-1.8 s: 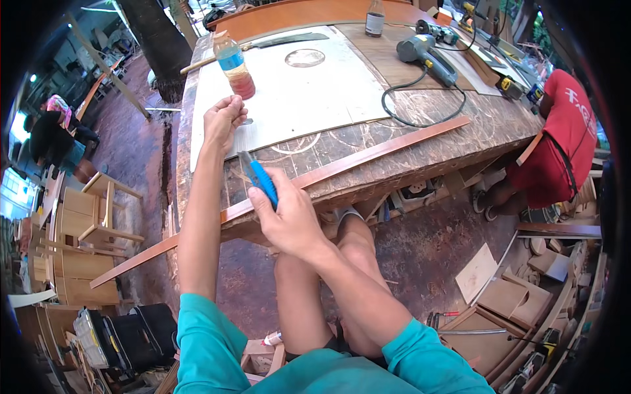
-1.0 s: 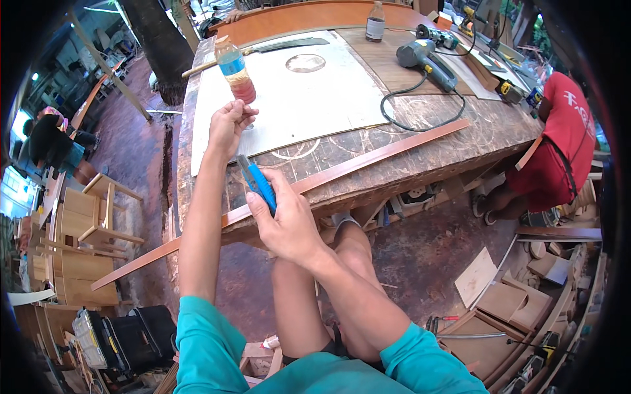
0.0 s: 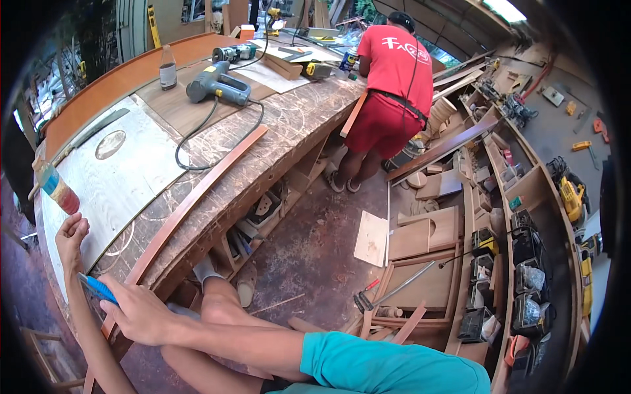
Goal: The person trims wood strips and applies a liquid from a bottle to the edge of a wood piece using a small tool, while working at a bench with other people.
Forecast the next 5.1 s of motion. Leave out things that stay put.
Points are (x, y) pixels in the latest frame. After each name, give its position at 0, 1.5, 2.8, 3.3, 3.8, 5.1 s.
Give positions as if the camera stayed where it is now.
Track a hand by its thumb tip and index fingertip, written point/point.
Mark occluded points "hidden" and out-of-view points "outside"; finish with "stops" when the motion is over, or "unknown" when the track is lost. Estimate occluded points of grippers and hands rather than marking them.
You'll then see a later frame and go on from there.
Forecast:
blue utility knife: (100, 289) (124, 268) (110, 275) (120, 267) (124, 256) (121, 309)
plastic bottle with blue label: (56, 187) (56, 187) (56, 187) (56, 187) (56, 187) (143, 317)
loose metal cutter blade: hidden (74, 244) (87, 223) (85, 234) stops
left hand: (83, 221)/(79, 212) (52, 234)/(51, 231) (85, 226)/(84, 223) (62, 196)/(47, 193) (47, 152)/(42, 144) (84, 317)/(106, 286)
right hand: (107, 300)/(104, 283) (120, 281)/(115, 242) (107, 274)/(103, 256) (117, 256)/(115, 255) (121, 255)/(121, 245) (123, 320)/(101, 293)

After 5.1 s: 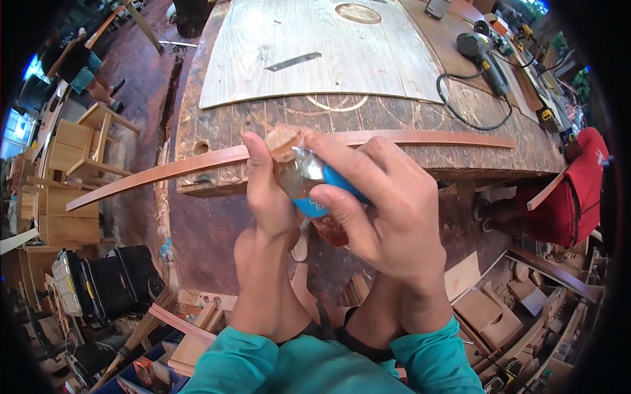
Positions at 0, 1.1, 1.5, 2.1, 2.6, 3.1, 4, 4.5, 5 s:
blue utility knife: (337, 179) (324, 171) (339, 172) (326, 184) (345, 184) (372, 165) (359, 173) (364, 175) (365, 174)
left hand: (237, 139)/(312, 134) (227, 144)/(298, 126) (226, 141)/(302, 124) (224, 138)/(297, 127) (234, 140)/(299, 125) (317, 191)/(316, 125) (309, 186)/(310, 121) (320, 187)/(312, 122) (323, 187)/(312, 119)
right hand: (321, 190)/(322, 140) (310, 173)/(299, 137) (314, 168)/(308, 134) (310, 189)/(307, 139) (319, 179)/(309, 144) (348, 157)/(340, 123) (333, 178)/(330, 134) (341, 175)/(337, 133) (341, 175)/(337, 135)

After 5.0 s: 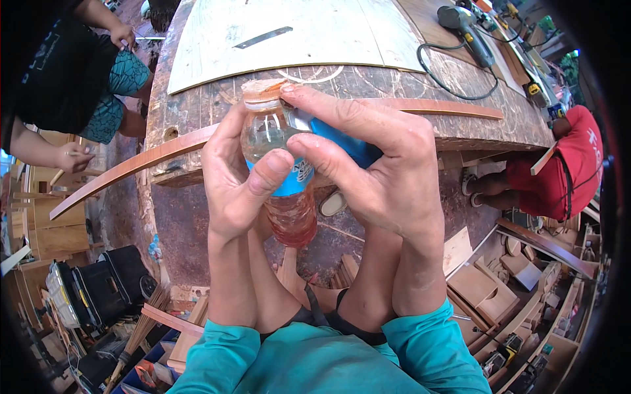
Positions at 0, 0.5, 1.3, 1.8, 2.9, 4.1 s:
blue utility knife: (340, 139) (344, 139) (343, 142) (354, 137) (425, 135) (438, 143)
plastic bottle with blue label: (282, 167) (284, 170) (286, 174) (295, 175) (322, 194) (328, 206)
left hand: (289, 153)/(278, 86) (288, 157)/(279, 87) (285, 159)/(284, 91) (303, 166)/(290, 94) (320, 179)/(338, 122) (345, 194)/(351, 127)
right hand: (313, 143)/(305, 98) (312, 145)/(303, 99) (318, 145)/(308, 99) (331, 138)/(321, 97) (358, 123)/(365, 100) (410, 106)/(409, 110)

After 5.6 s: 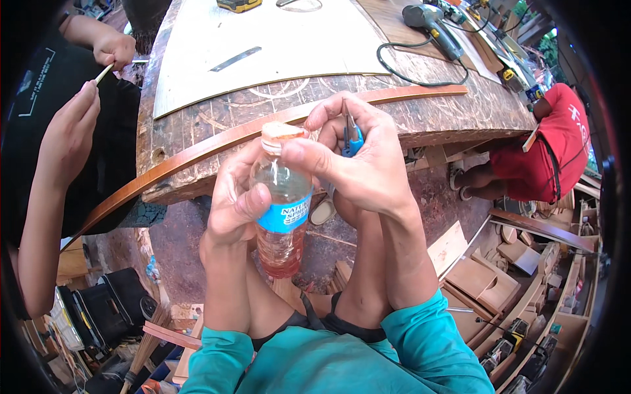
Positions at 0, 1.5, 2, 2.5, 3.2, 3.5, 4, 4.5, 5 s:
blue utility knife: (352, 138) (371, 147) (337, 161) (346, 148) (369, 148) (334, 156) (355, 146) (356, 153) (323, 169)
plastic bottle with blue label: (282, 204) (286, 212) (278, 219) (282, 214) (284, 217) (284, 213) (289, 205) (281, 211) (282, 217)
left hand: (256, 185)/(293, 130) (286, 194)/(306, 146) (273, 182)/(307, 160) (258, 171)/(312, 152) (268, 184)/(307, 148) (281, 175)/(305, 147) (310, 168)/(302, 138) (304, 189)/(297, 142) (290, 173)/(300, 147)
right hand: (289, 144)/(310, 130) (324, 149)/(319, 130) (317, 145)/(321, 136) (317, 132)/(320, 129) (319, 147)/(318, 138) (308, 136)/(315, 130) (318, 128)/(329, 120) (318, 143)/(316, 137) (317, 146)/(324, 139)

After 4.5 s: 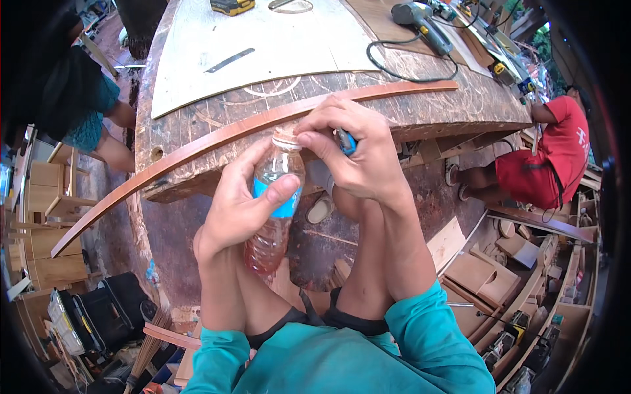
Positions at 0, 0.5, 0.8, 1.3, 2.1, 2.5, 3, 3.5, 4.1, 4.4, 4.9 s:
blue utility knife: (345, 142) (314, 158) (350, 140) (350, 149) (365, 160) (369, 166) (388, 155) (387, 162) (411, 162) (365, 169) (343, 183)
plastic bottle with blue label: (275, 200) (276, 206) (273, 211) (269, 214) (271, 221) (285, 220) (311, 214) (306, 220) (308, 213) (315, 200) (301, 199)
left hand: (296, 176)/(289, 135) (282, 162)/(292, 140) (244, 168)/(301, 141) (252, 182)/(291, 148) (281, 194)/(301, 159) (301, 200)/(320, 162) (288, 177)/(335, 151) (256, 173)/(336, 162) (234, 163)/(340, 144) (312, 185)/(320, 136) (312, 207)/(312, 147)
right hand: (309, 133)/(306, 128) (307, 137)/(314, 129) (319, 118)/(327, 115) (304, 144)/(304, 137) (321, 153)/(315, 144) (336, 157)/(332, 151) (357, 146)/(347, 135) (348, 143)/(346, 141) (374, 138)/(358, 118) (354, 160)/(348, 92) (340, 180)/(323, 123)

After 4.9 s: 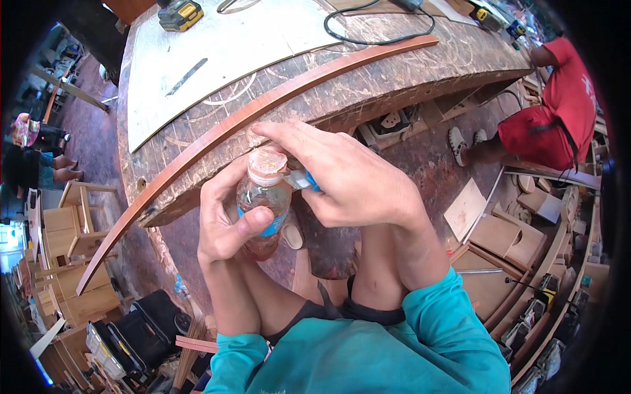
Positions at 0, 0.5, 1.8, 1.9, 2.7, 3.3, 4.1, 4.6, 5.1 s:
blue utility knife: (307, 180) (310, 182) (316, 182) (316, 182) (315, 132) (317, 145) (282, 156) (299, 147) (299, 151)
plastic bottle with blue label: (263, 207) (260, 212) (263, 222) (263, 222) (256, 223) (242, 228) (236, 225) (233, 236) (248, 224)
left hand: (269, 216)/(270, 147) (271, 220)/(273, 157) (265, 224)/(283, 170) (265, 224)/(281, 168) (201, 185)/(282, 150) (181, 178)/(260, 151) (176, 171)/(250, 146) (166, 183)/(247, 158) (185, 171)/(266, 153)
right hand: (306, 177)/(269, 121) (315, 184)/(261, 128) (319, 194)/(271, 164) (318, 193)/(272, 164) (311, 133)/(299, 113) (265, 158)/(256, 151) (243, 139)/(250, 133) (248, 131)/(238, 139) (250, 137)/(258, 130)

